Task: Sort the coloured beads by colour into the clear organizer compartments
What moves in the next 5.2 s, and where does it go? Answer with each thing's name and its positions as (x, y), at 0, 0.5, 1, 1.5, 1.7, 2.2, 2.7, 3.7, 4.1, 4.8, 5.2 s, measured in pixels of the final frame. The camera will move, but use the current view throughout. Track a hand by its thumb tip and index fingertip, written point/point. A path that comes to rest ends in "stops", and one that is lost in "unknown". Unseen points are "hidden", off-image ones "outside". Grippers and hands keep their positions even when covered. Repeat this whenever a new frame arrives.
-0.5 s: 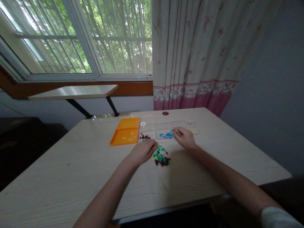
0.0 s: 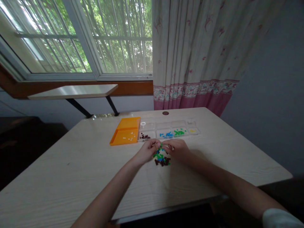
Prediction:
small green bead: (161, 144) (162, 144) (174, 134) (173, 135) (173, 135) (178, 129) hidden hidden hidden hidden hidden
small white bead: hidden hidden hidden hidden hidden hidden hidden (162, 145) (163, 145) (153, 136) (154, 136)
left hand: (162, 144)/(160, 147) (162, 144)/(161, 147) (156, 149)/(159, 148) (155, 149)/(157, 150) (155, 150)/(157, 150) (155, 151)/(157, 149) (155, 151)/(155, 151) (161, 146)/(161, 149) (162, 147)/(162, 146) (152, 139)/(153, 138) (152, 139)/(153, 138)
right hand: (164, 147)/(162, 144) (165, 146)/(163, 143) (175, 137)/(174, 134) (174, 138)/(173, 136) (175, 138)/(173, 136) (180, 131)/(178, 129) (170, 145)/(167, 145) (165, 148)/(163, 147) (164, 147)/(164, 147) (168, 149)/(164, 146) (168, 149)/(166, 148)

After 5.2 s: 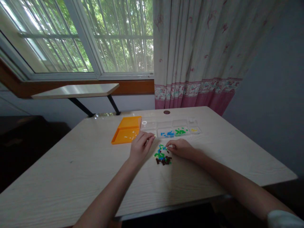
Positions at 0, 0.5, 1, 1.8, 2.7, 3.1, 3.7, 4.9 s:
small white bead: (155, 136) (141, 131) hidden hidden hidden hidden hidden hidden
small white bead: hidden (167, 147) (168, 146) (165, 144) (154, 138) (155, 137) (155, 138) hidden
left hand: (153, 138)/(154, 137) (142, 134)/(142, 134) (134, 133)/(134, 133) (164, 147)/(164, 145) (154, 140)/(153, 138) (153, 140)/(153, 138) (154, 140)/(154, 138) (152, 141)/(154, 140)
right hand: (169, 148)/(167, 147) (169, 147)/(168, 147) (169, 146)/(168, 146) (167, 145)/(166, 144) (170, 152)/(168, 152) (169, 154)/(166, 152) (169, 154)/(167, 153) (167, 147)/(167, 149)

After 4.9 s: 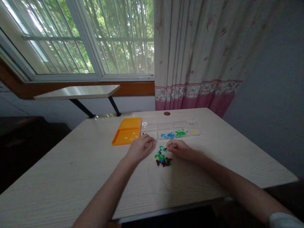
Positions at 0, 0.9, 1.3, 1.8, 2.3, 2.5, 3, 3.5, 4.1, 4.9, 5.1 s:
dark brown bead: (166, 149) (165, 147) (157, 137) (157, 136) (146, 134) (143, 134) hidden hidden hidden hidden hidden
small green bead: hidden hidden hidden hidden hidden (166, 150) (165, 149) (165, 149) (165, 150) (174, 137) (174, 137)
left hand: (152, 143)/(154, 142) (163, 147)/(165, 146) (155, 139)/(156, 139) (155, 139)/(156, 139) (146, 135)/(145, 136) (144, 135)/(145, 135) (165, 152)/(164, 154) (163, 150)/(164, 150) (164, 150)/(164, 151) (157, 157)/(155, 158) (157, 157)/(155, 159)
right hand: (167, 149)/(167, 150) (167, 145)/(167, 148) (169, 150)/(168, 150) (169, 151)/(168, 150) (170, 150)/(168, 150) (169, 150)/(168, 150) (168, 150)/(167, 150) (168, 150)/(167, 149) (168, 150)/(167, 149) (175, 139)/(174, 138) (175, 139)/(174, 138)

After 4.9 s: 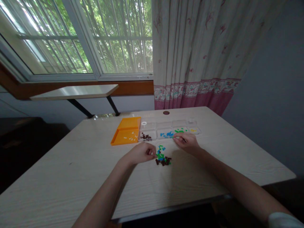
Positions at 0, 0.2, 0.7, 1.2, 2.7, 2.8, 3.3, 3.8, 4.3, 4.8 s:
small green bead: (173, 136) (173, 136) (180, 129) hidden hidden hidden hidden hidden hidden hidden
small white bead: hidden hidden hidden (154, 157) (164, 148) (164, 148) (159, 140) (154, 135) (144, 130) (137, 131)
dark brown bead: hidden hidden hidden hidden hidden hidden hidden (169, 159) (168, 156) (167, 151)
left hand: (156, 157)/(154, 157) (156, 157)/(154, 158) (155, 152)/(155, 155) (152, 160)/(155, 158) (165, 151)/(163, 149) (165, 150)/(163, 148) (158, 141)/(158, 141) (152, 137)/(153, 136) (144, 132)/(143, 131) (138, 134)/(138, 133)
right hand: (174, 138)/(173, 138) (174, 138)/(173, 138) (181, 130)/(180, 130) (179, 133)/(178, 131) (166, 148)/(166, 148) (166, 149)/(166, 148) (168, 151)/(167, 150) (172, 160)/(170, 158) (174, 156)/(170, 156) (172, 151)/(170, 152)

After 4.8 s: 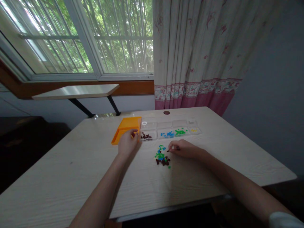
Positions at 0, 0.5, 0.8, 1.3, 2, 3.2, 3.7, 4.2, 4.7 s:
dark brown bead: (168, 151) (166, 149) (167, 149) (158, 138) (157, 136) hidden hidden hidden hidden
dark brown bead: hidden hidden hidden hidden (167, 160) (167, 149) (167, 148) (163, 144) (155, 135)
left hand: (139, 134)/(139, 132) (166, 152)/(165, 153) (167, 151)/(166, 151) (156, 142)/(157, 140) (154, 140)/(155, 138) (145, 135)/(143, 134) (166, 149)/(166, 150) (161, 144)/(162, 144) (154, 138)/(155, 137)
right hand: (172, 151)/(170, 151) (170, 150)/(169, 148) (171, 150)/(169, 148) (170, 157)/(169, 155) (171, 159)/(167, 159) (170, 150)/(169, 149) (169, 148)/(168, 147) (169, 154)/(169, 152) (170, 169)/(169, 166)

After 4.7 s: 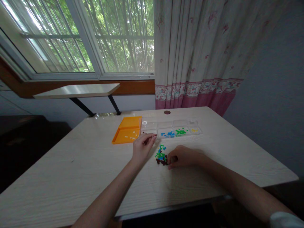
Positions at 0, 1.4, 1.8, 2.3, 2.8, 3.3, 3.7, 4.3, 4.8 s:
small green bead: (169, 167) (167, 145) (166, 145) (166, 144) (166, 144) (175, 135) (175, 135) (180, 128) hidden
small blue bead: hidden hidden hidden hidden hidden hidden hidden (160, 149) (165, 143)
left hand: (155, 138)/(156, 136) (163, 146)/(163, 144) (166, 147)/(166, 145) (165, 146)/(166, 144) (165, 147)/(166, 144) (158, 149)/(160, 150) (158, 150)/(161, 149) (158, 150)/(160, 152) (164, 145)/(164, 145)
right hand: (170, 169)/(170, 166) (168, 147)/(167, 146) (167, 145)/(166, 145) (168, 145)/(166, 143) (168, 146)/(167, 144) (176, 137)/(175, 136) (176, 137)/(175, 136) (182, 130)/(181, 129) (168, 143)/(166, 143)

